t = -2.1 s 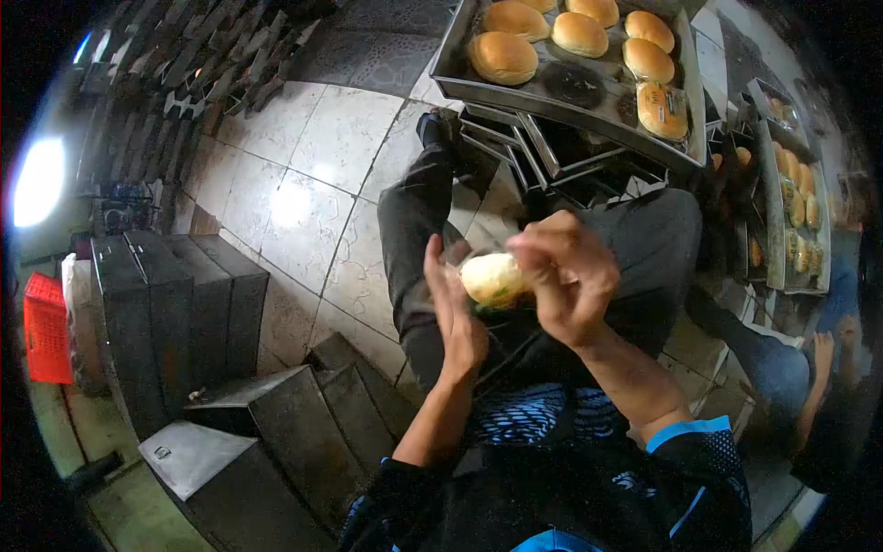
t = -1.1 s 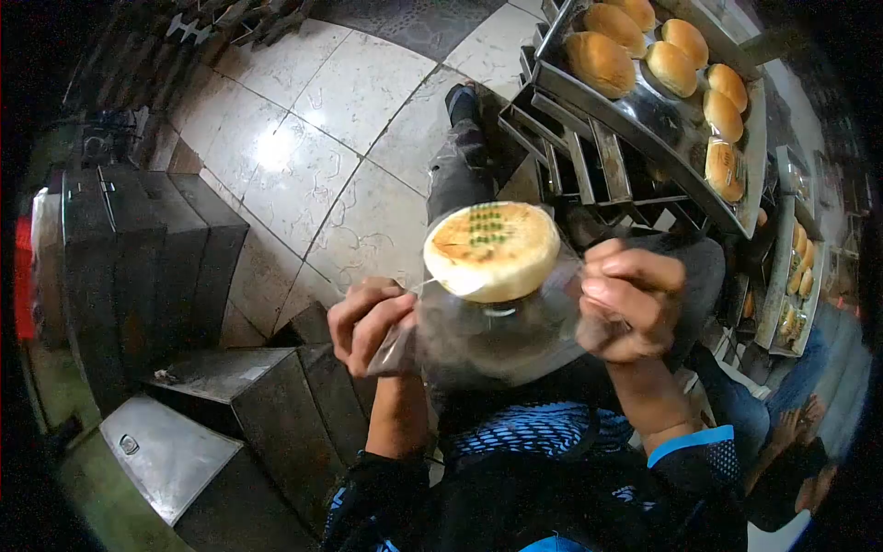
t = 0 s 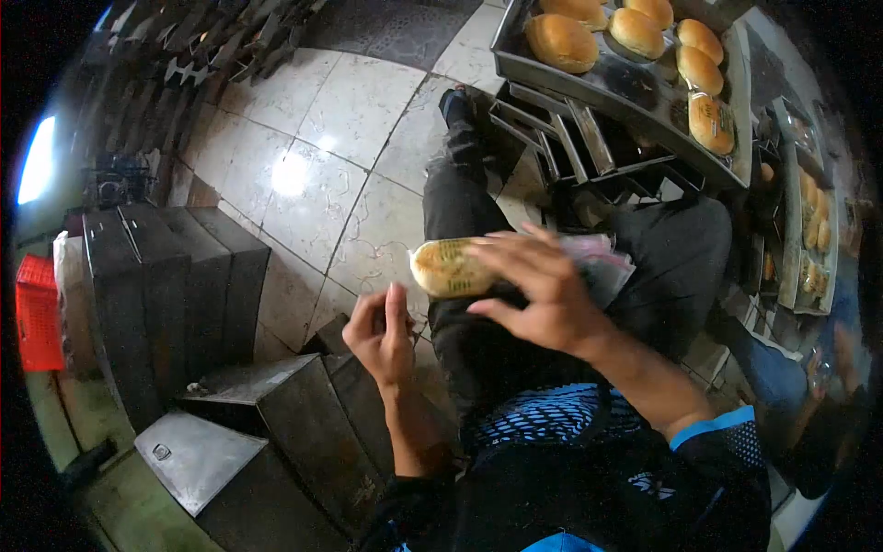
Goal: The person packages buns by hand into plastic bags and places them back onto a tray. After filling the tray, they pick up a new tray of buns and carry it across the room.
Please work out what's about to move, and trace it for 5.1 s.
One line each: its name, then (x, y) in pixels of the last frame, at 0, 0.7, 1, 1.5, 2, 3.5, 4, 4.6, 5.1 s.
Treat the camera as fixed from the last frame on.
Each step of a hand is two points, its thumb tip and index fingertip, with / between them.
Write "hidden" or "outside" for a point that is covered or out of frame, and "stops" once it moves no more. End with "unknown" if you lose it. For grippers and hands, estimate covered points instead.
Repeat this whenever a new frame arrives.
bun in clear printed bag: (453, 268) (637, 80) stops
round golden bun: (561, 43) (561, 43) (561, 43) (561, 43) (550, 37) (573, 241) (483, 206) (469, 212) (496, 280)
clear printed plastic bag: hidden hidden (582, 249) (507, 209) (498, 275) (516, 212) (473, 203) (470, 217) (495, 285)
left hand: (394, 290)/(401, 298) (569, 251)/(570, 238) (583, 252)/(573, 251) (453, 194)/(460, 194) (407, 194)/(421, 195) (442, 239)/(443, 178) (441, 244)/(492, 179) (424, 226)/(475, 201) (443, 287)/(429, 277)
right hand: (485, 293)/(475, 247) (670, 168)/(665, 163) (611, 269)/(613, 255) (613, 192)/(611, 180) (512, 17)/outside (636, 326)/(636, 245) (568, 345)/(545, 307) (570, 266)/(579, 233) (574, 266)/(578, 244)

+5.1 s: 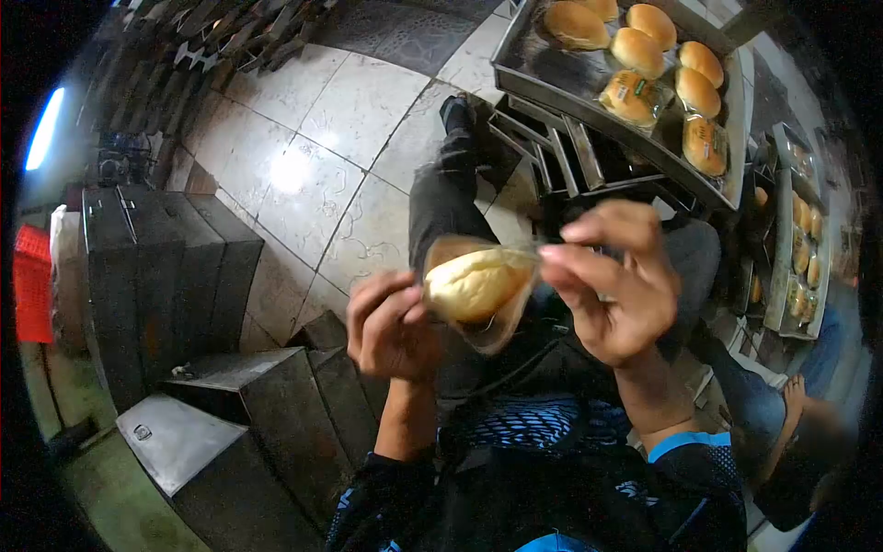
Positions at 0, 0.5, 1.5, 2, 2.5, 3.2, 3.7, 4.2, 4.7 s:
round golden bun: (477, 284) (447, 225) (540, 177) (561, 63) stops
round golden bun: outside outside outside outside outside outside outside (683, 36) (614, 231)
clear printed plastic bag: (477, 290) (451, 228) (537, 178) (561, 64) stops
clear printed plastic bag: hidden hidden hidden (564, 256) (581, 273) (497, 145) (488, 198) (487, 184) (531, 222)
left hand: (424, 285)/(412, 275) (417, 231)/(409, 228) (380, 221)/(394, 230) (551, 267)/(555, 256) (571, 269)/(568, 257) (433, 168)/(436, 179) (421, 162)/(431, 167) (429, 169)/(440, 168) (457, 203)/(463, 198)
right hand: (547, 272)/(551, 252) (440, 211)/(454, 207) (572, 138)/(566, 106) (570, 276)/(575, 264) (616, 253)/(619, 237) (579, 115)/(587, 111) outside (708, 34)/(696, 28) (678, 236)/(641, 212)

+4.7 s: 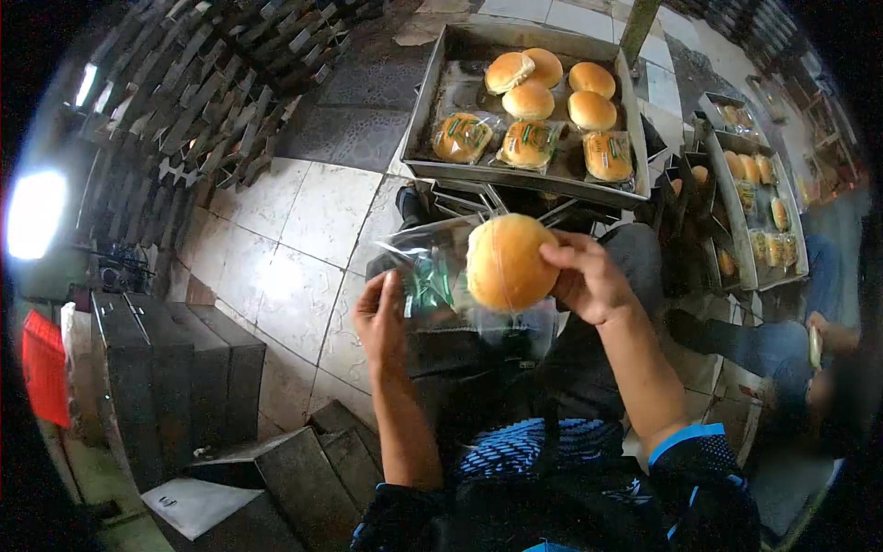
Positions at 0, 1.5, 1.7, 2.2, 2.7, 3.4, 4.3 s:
round golden bun: (512, 262) (386, 281) (410, 286) (465, 328) (404, 308) (430, 346) (462, 89)
clear printed plastic bag: (439, 276) (397, 288) (417, 289) (464, 325) (411, 312) (430, 348) (462, 89)
left hand: (390, 277)/(395, 273) (332, 306)/(370, 265) (364, 281)/(392, 257) (408, 326)/(413, 302) (356, 336)/(353, 325) (386, 371)/(390, 376) (485, 304)/(486, 294)
right hand: (548, 245)/(522, 239) (456, 382)/(448, 372) (452, 407)/(444, 395) (468, 294)/(465, 283) (425, 298)/(427, 293) (458, 326)/(471, 330) (477, 156)/(484, 156)

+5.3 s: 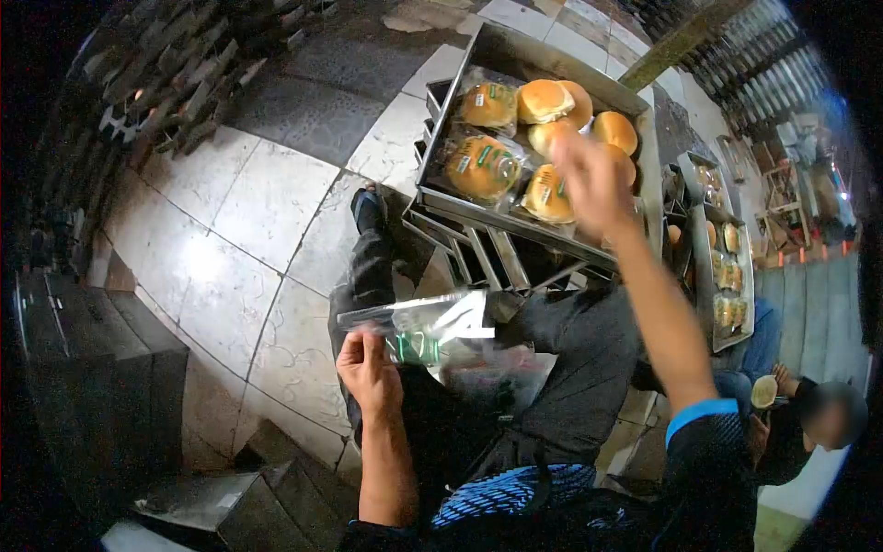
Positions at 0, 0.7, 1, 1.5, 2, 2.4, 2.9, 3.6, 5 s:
round golden bun: (545, 101) (539, 133) (578, 139) (527, 380) (482, 430) (440, 370) (386, 352) (430, 422) (471, 238)
clear printed plastic bag: (421, 331) (447, 330) (423, 342) (442, 356) (429, 386) (416, 343) (378, 354) (428, 423) (469, 238)
left hand: (367, 328)/(376, 329) (395, 323)/(405, 321) (380, 359)/(392, 355) (415, 361)/(412, 348) (530, 527)/(448, 438) (424, 426)/(435, 351) (350, 388)/(396, 334) (379, 467)/(369, 460) (317, 382)/(322, 371)
right hand: (557, 152)/(553, 153) (546, 127)/(556, 118) (596, 157)/(596, 135) (568, 407)/(550, 362) (531, 472)/(517, 479) (507, 475)/(494, 454) (557, 534)/(558, 533) (499, 431)/(500, 423) (510, 242)/(501, 198)

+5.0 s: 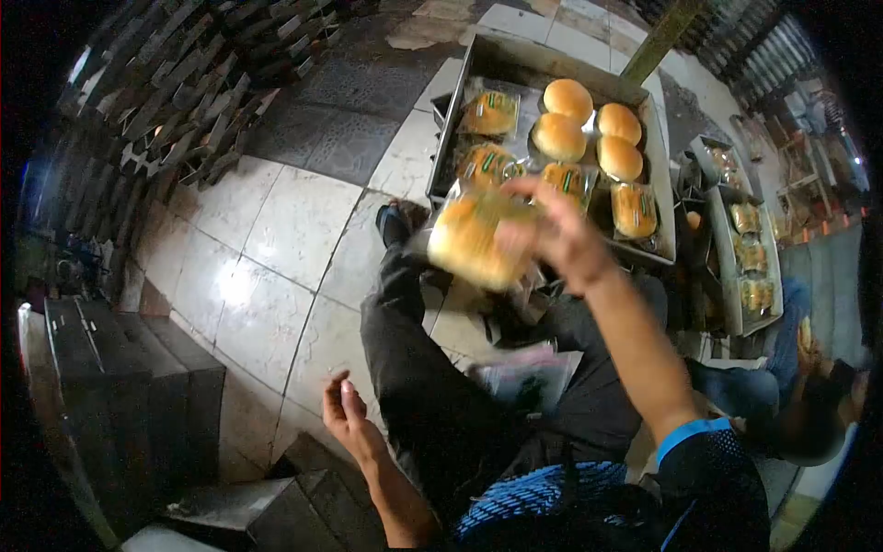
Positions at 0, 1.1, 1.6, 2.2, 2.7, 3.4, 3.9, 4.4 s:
round golden bun: (483, 240) (514, 78) stops
round golden bun: (567, 101) (567, 101) (568, 101) (634, 142) (549, 364) (472, 347) (451, 350) (490, 396)
clear printed plastic bag: (483, 240) (514, 78) stops
clear printed plastic bag: hidden (517, 334) (480, 371) (453, 351) (440, 352) (444, 325) (444, 341) (479, 389)
left hand: (345, 382)/(349, 373) (488, 344)/(499, 344) (400, 328)/(408, 334) (396, 332)/(405, 340) (395, 367)/(402, 365) (511, 419)/(474, 345) (436, 376)/(443, 339) (447, 416)/(454, 380)
right hand: (507, 235)/(500, 197) (610, 326)/(612, 318) (560, 75)/(572, 78) (661, 134)/(642, 126) (612, 382)/(579, 351) (526, 436)/(512, 403) (505, 483)/(495, 474) (530, 406)/(529, 389)

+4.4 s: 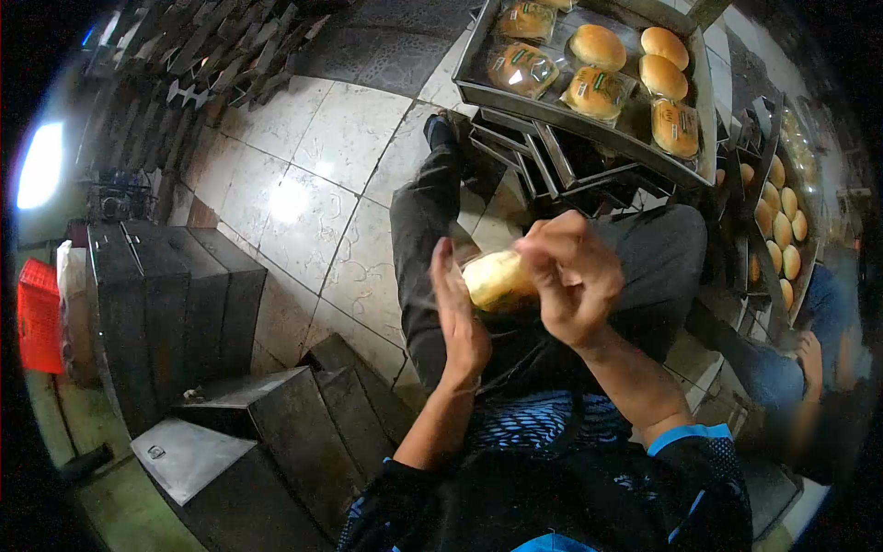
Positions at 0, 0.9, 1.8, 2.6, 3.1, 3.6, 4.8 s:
round golden bun: (499, 279) (428, 212) (572, 95) (619, 14) stops
round golden bun: (597, 47) (597, 47) (597, 47) (597, 47) (597, 47) (621, 48) (481, 221)
clear printed plastic bag: (494, 279) (437, 214) (574, 97) (619, 14) stops
clear printed plastic bag: hidden hidden hidden (579, 250) (476, 194) (483, 239) (489, 239)
left hand: (444, 281)/(462, 253) (357, 225)/(371, 236) (419, 216)/(420, 216) (549, 263)/(542, 252) (421, 203)/(424, 213) (413, 203)/(419, 207) (454, 223)/(469, 198)
right hand: (520, 264)/(521, 245) (445, 157)/(459, 176) (578, 50)/(580, 50) (624, 218)/(624, 212) (566, 69)/(570, 60) (607, 50)/(624, 25) (499, 367)/(490, 344)

